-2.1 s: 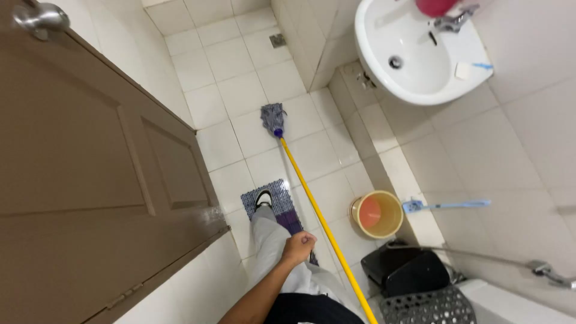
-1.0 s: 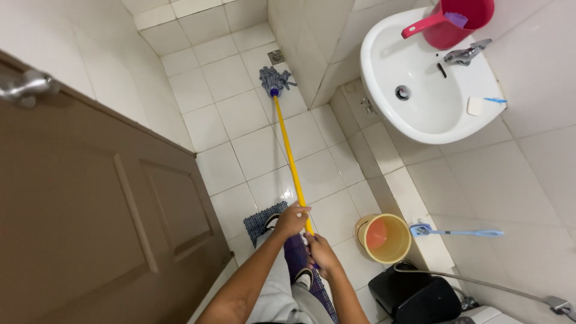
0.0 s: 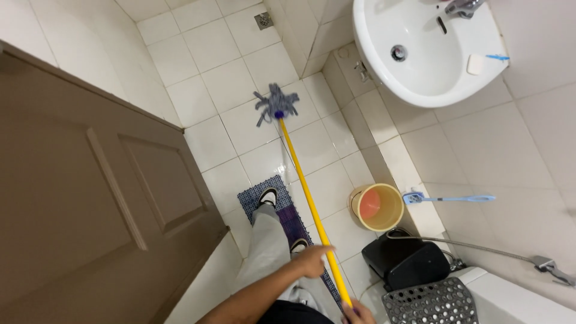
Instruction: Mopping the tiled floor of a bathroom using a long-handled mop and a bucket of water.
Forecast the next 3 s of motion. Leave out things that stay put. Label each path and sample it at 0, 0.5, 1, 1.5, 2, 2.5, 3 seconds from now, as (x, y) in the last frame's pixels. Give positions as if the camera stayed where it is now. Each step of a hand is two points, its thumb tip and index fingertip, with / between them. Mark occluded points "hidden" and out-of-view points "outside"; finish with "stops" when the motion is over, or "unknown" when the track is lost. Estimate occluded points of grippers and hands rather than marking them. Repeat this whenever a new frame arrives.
mop with yellow handle and gray head: (308, 194) (297, 141) (308, 235) (293, 242) (325, 292) outside outside
left hand: (321, 262)/(334, 248) (291, 233)/(306, 214) (331, 317)/(354, 305) (308, 300)/(312, 293) outside/(322, 323) outside outside
right hand: (343, 301)/(338, 299) (315, 217)/(313, 224) outside outside outside outside outside

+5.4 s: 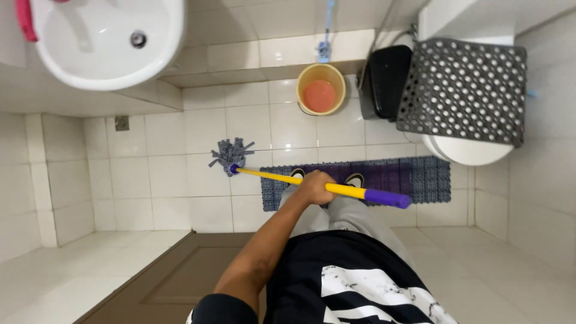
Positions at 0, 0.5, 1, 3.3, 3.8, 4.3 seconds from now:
mop with yellow handle and gray head: (288, 179) (372, 173) (306, 179) (196, 176) hidden hidden
left hand: (339, 193)/(334, 194) (432, 199)/(425, 196) (369, 217)/(364, 216) (241, 242)/(243, 236) (273, 226)/(276, 223) (243, 234)/(246, 227)

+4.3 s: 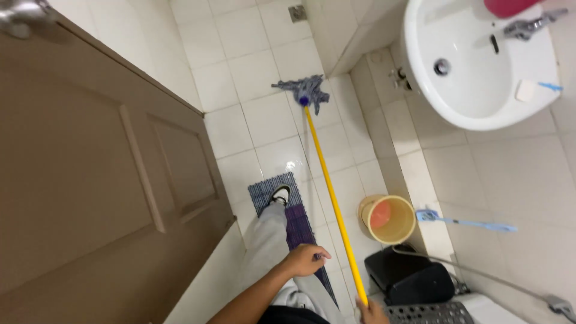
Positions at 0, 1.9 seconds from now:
left hand: (324, 257)/(328, 254) (261, 230)/(263, 231)

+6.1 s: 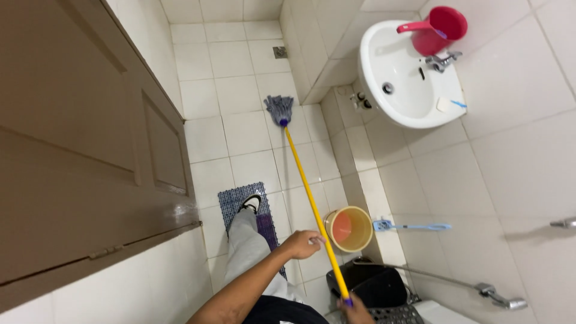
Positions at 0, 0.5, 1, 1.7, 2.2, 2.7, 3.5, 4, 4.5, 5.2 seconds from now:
mop with yellow handle and gray head: (311, 200) (311, 267) (309, 189) (306, 220) (281, 242) (266, 160) (292, 199) (304, 189) (317, 180) (315, 210)
left hand: (319, 246)/(323, 242) (325, 316)/(328, 315) (310, 254)/(313, 253) (301, 277)/(323, 261) outside/(300, 316) (278, 217)/(280, 199) (325, 296)/(332, 291) unknown

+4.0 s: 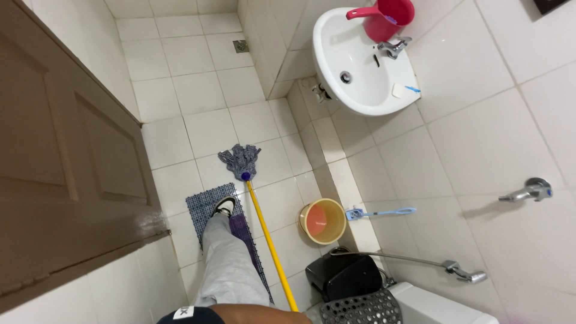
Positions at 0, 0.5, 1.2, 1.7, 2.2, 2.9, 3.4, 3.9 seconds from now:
mop with yellow handle and gray head: (266, 173) (277, 163) (280, 192) (278, 218) (276, 143) hidden hidden (274, 130)

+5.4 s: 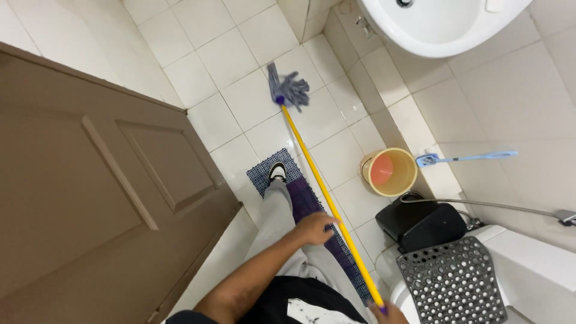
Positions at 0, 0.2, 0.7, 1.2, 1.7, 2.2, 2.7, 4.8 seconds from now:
mop with yellow handle and gray head: hidden (299, 147) (376, 247) outside outside (390, 304) (382, 272) (462, 300)
left hand: (333, 234)/(340, 223) (319, 210)/(333, 190) outside/(395, 311) outside outside outside/(388, 319) (381, 302)/(378, 291) outside

